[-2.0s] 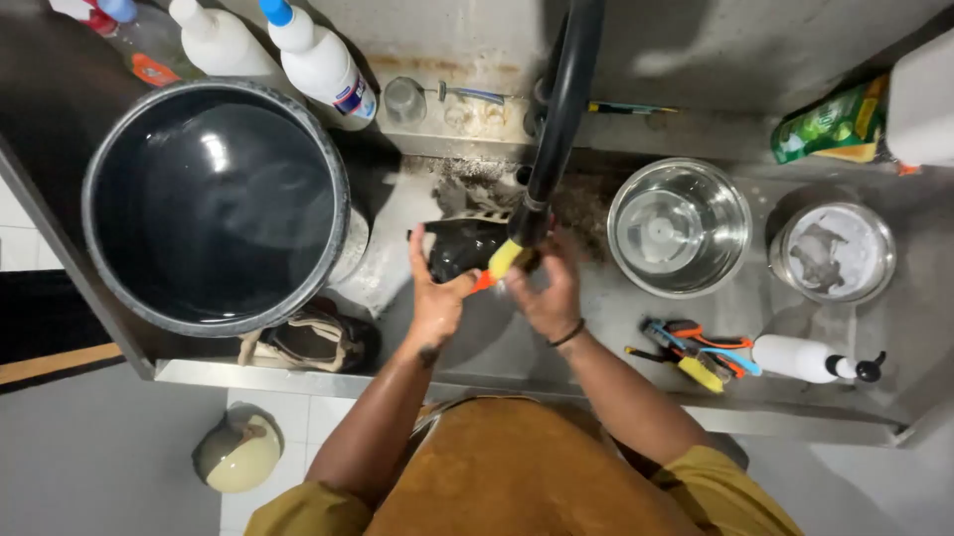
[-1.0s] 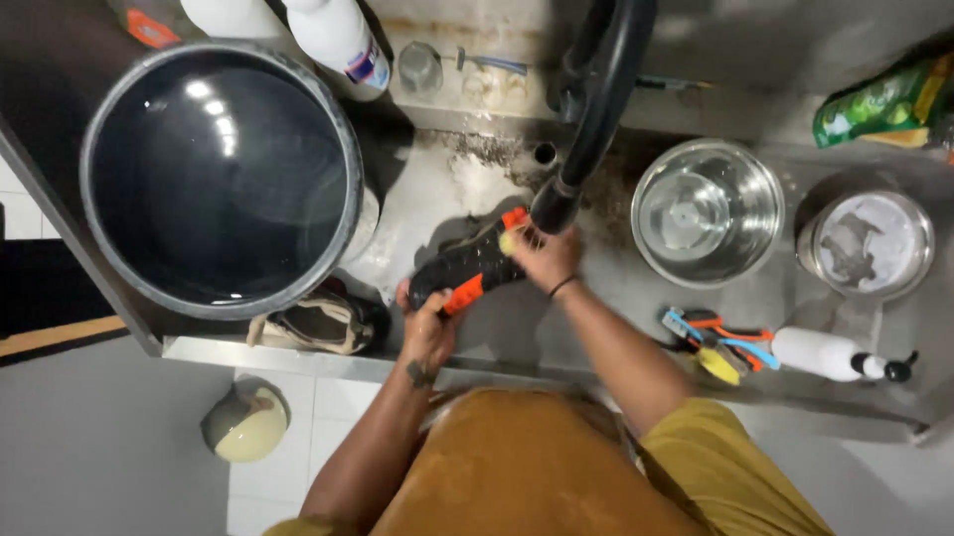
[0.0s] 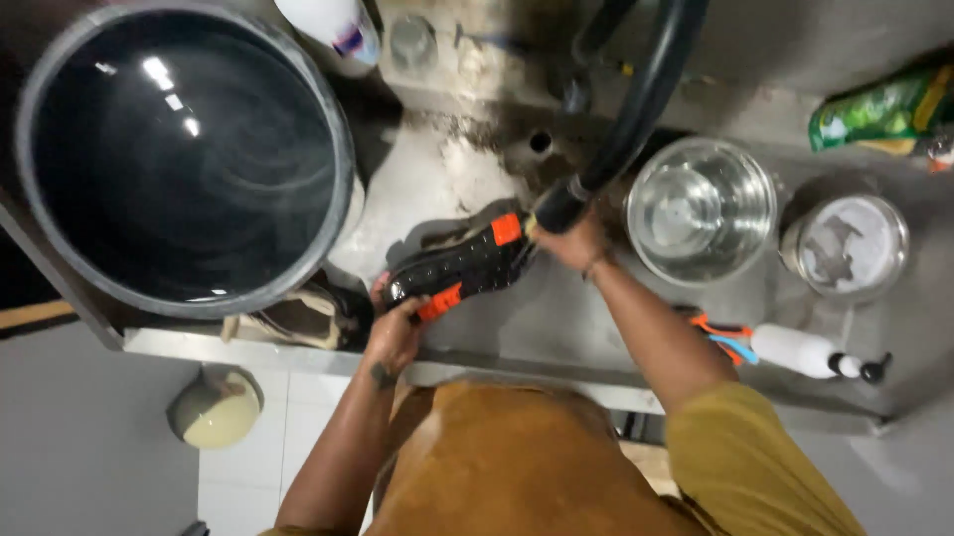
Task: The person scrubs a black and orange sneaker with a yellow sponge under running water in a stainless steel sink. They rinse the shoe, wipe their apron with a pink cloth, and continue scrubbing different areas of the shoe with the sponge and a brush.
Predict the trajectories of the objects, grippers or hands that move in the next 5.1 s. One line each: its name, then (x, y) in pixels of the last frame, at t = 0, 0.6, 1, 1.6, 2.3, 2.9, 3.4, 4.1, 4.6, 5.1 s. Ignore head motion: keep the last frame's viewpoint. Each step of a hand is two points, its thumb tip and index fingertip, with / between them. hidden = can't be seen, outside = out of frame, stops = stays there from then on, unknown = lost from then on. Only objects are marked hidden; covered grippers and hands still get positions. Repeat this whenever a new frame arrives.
black and beige sneaker with orange sole patches: (459, 266) (458, 247) (463, 261) (461, 256) (456, 245) (457, 249) (457, 256) (456, 247) (455, 240) (457, 269)
wooden scrub brush with yellow bristles: (532, 228) (528, 252) (523, 281) (508, 277) (515, 247) (516, 245) (519, 231) (510, 207) (515, 224) (547, 260)
left hand: (421, 277)/(398, 264) (446, 270)/(452, 236) (457, 273)/(461, 252) (460, 269)/(459, 244) (454, 266)/(458, 249) (459, 272)/(456, 249) (456, 284)/(459, 253) (458, 272)/(457, 249) (480, 256)/(483, 213) (456, 301)/(461, 246)
right hand: (529, 234)/(555, 186) (519, 251)/(541, 216) (516, 283)/(513, 257) (499, 272)/(505, 254) (516, 250)/(521, 229) (514, 262)/(512, 252) (539, 241)/(511, 234) (520, 221)/(500, 209) (514, 232)/(515, 224) (549, 242)/(553, 239)

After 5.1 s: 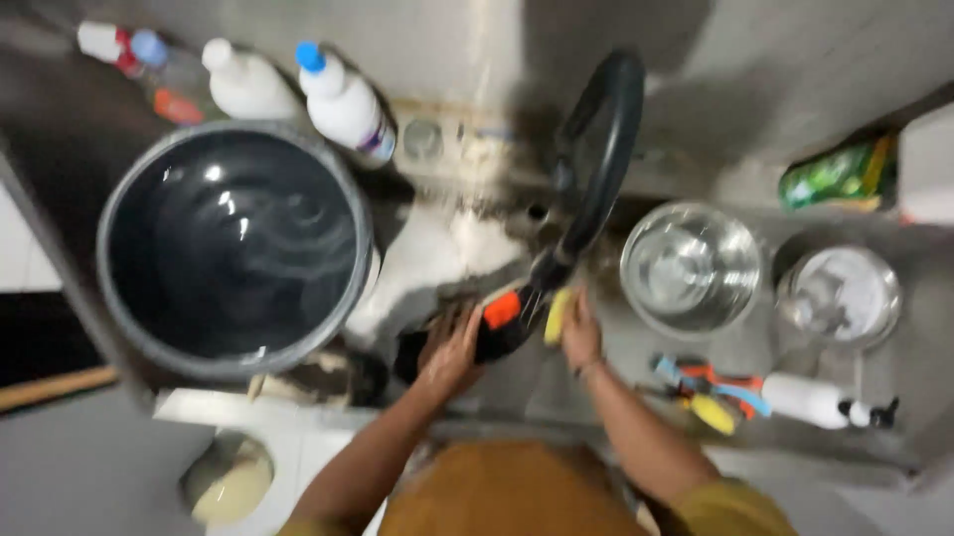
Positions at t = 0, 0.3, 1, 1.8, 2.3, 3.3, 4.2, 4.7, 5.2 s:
black and beige sneaker with orange sole patches: (474, 328) (506, 321) (516, 331) (512, 327) (498, 315) (507, 299) (484, 325) stops
wooden scrub brush with yellow bristles: (559, 316) (567, 272) (553, 308) (555, 283) (521, 316) (553, 277) (501, 302) (519, 266) hidden
left hand: (474, 359)/(477, 306) (520, 326)/(481, 276) (528, 332)/(513, 254) (520, 328)/(489, 268) (506, 327)/(492, 276) (501, 325)/(484, 278) (477, 355)/(444, 313) (463, 353)/(431, 312) (455, 367)/(424, 327)
right hand: (560, 299)/(564, 296) (575, 248)/(586, 222) (552, 323)/(561, 296) (551, 292)/(567, 284) (521, 319)/(540, 309) (545, 282)/(553, 277) (503, 302)/(511, 291) (516, 274)/(524, 262) (532, 262)/(545, 244)

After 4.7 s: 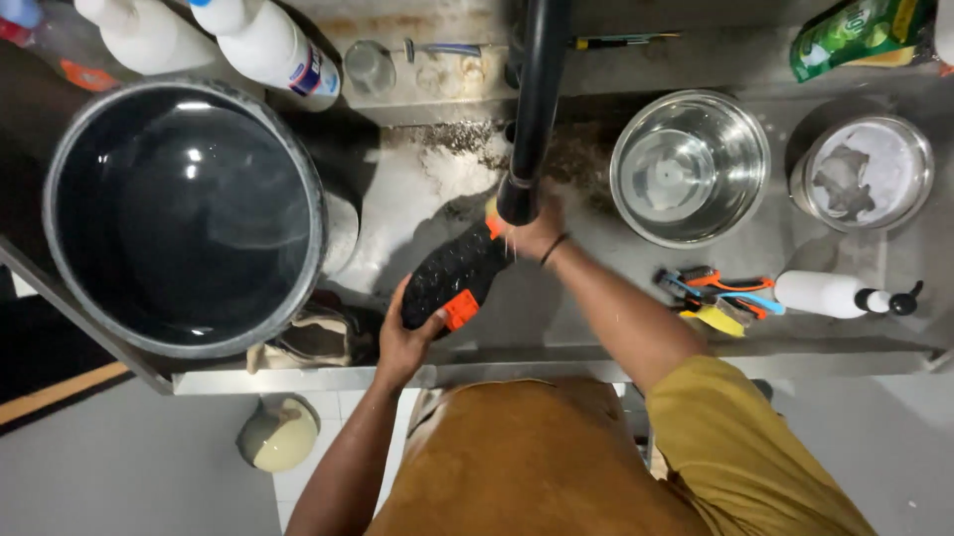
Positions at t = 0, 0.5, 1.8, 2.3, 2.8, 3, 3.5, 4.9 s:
black and beige sneaker with orange sole patches: (462, 272) (466, 279) (466, 272) (465, 288) (459, 296) (458, 293) (450, 288) (444, 253)
wooden scrub brush with yellow bristles: (496, 213) hidden hidden (515, 241) (490, 228) (543, 231) (505, 229) (504, 277)
left hand: (448, 312)/(411, 274) (443, 326)/(407, 291) (439, 325)/(407, 290) (446, 333)/(411, 297) (447, 343)/(410, 307) (445, 345)/(411, 309) (425, 330)/(391, 298) (471, 274)/(427, 225)
right hand: (495, 222)/(501, 208) (512, 207)/(523, 185) (521, 218)/(532, 216) (520, 239)/(522, 229) (509, 235)/(512, 213) (537, 222)/(542, 209) (510, 225)/(512, 208) (505, 249)/(487, 234)

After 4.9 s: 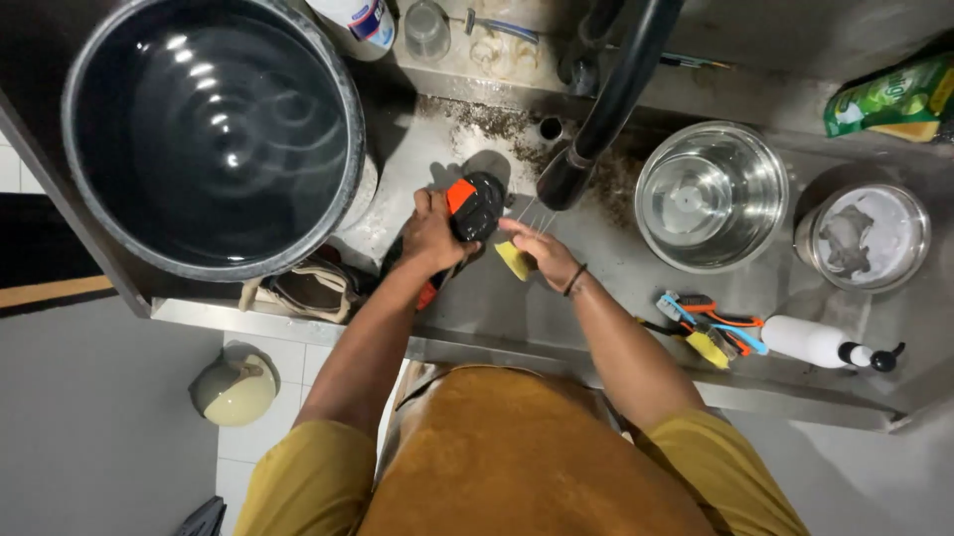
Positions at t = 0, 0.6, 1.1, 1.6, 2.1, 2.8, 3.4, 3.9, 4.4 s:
black and beige sneaker with orange sole patches: (459, 226) (484, 228) (479, 227) (475, 230) (416, 263) (395, 282) (376, 302) (374, 311) (381, 290)
wooden scrub brush with yellow bristles: (517, 259) (537, 230) (511, 258) (565, 235) (557, 289) (557, 315) stops
black flexible faucet spout: (638, 63) (638, 63) (638, 63) (638, 63) (638, 63) (638, 63) outside outside outside
left hand: (482, 252)/(447, 196) (494, 269)/(444, 212) (499, 271)/(439, 223) (480, 250)/(419, 230) (425, 303)/(350, 266) (412, 344)/(322, 313) (394, 356)/(320, 328) (392, 360)/(325, 331) (398, 339)/(327, 314)
right hand: (517, 236)/(502, 218) (563, 207)/(553, 207) (518, 257)/(534, 233) (550, 226)/(557, 220) (555, 300)/(556, 281) (488, 205)/(481, 196) (541, 190)/(556, 146) (453, 115)/(475, 66) (401, 163)/(389, 142)

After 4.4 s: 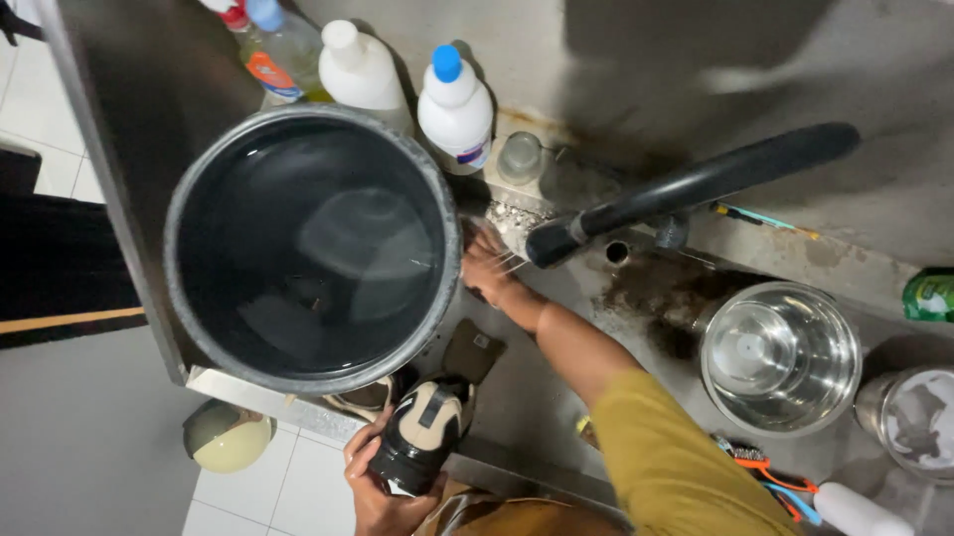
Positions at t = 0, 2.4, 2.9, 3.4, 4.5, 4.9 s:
black and beige sneaker with orange sole patches: (432, 417) (441, 405) (438, 392) (439, 393) (449, 431) (479, 414)
black flexible faucet spout: (745, 167) (745, 167) (745, 167) (745, 167) (846, 193) (883, 168)
left hand: (441, 472)/(377, 443) (450, 460)/(375, 430) (430, 413)/(383, 407) (430, 422)/(381, 400) (443, 476)/(394, 438) (471, 459)/(416, 425)
right hand: (455, 256)/(447, 234) (597, 310)/(612, 284) (601, 257)/(635, 245) (633, 284)/(668, 288) (760, 366)/(759, 342) (851, 335)/(850, 315)

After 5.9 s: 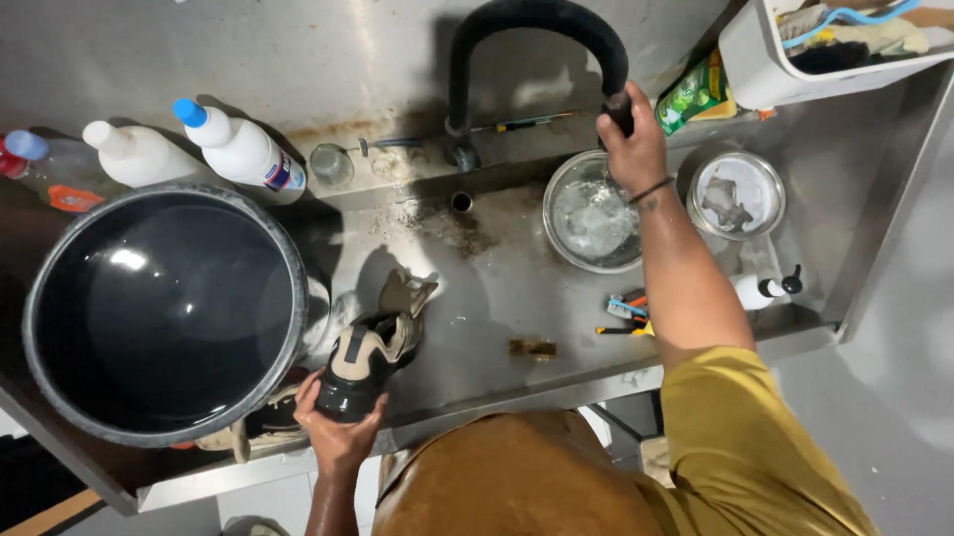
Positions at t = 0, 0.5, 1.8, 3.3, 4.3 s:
black and beige sneaker with orange sole patches: (373, 350) (366, 364) (382, 347) (444, 282) (416, 297)
black flexible faucet spout: (559, 15) (556, 19) (560, 37) stops
white pump bottle with black nozzle: (757, 290) (757, 290) (757, 290) (757, 290) (505, 335)
left hand: (381, 396)/(316, 385) (372, 420)/(308, 395) (381, 423)/(330, 386) (458, 364)/(446, 333) (369, 343)/(393, 331)
right hand: (602, 119)/(617, 87) (600, 124)/(633, 89) (465, 231)/(459, 212) (734, 295)/(794, 278) (485, 308)/(474, 268)

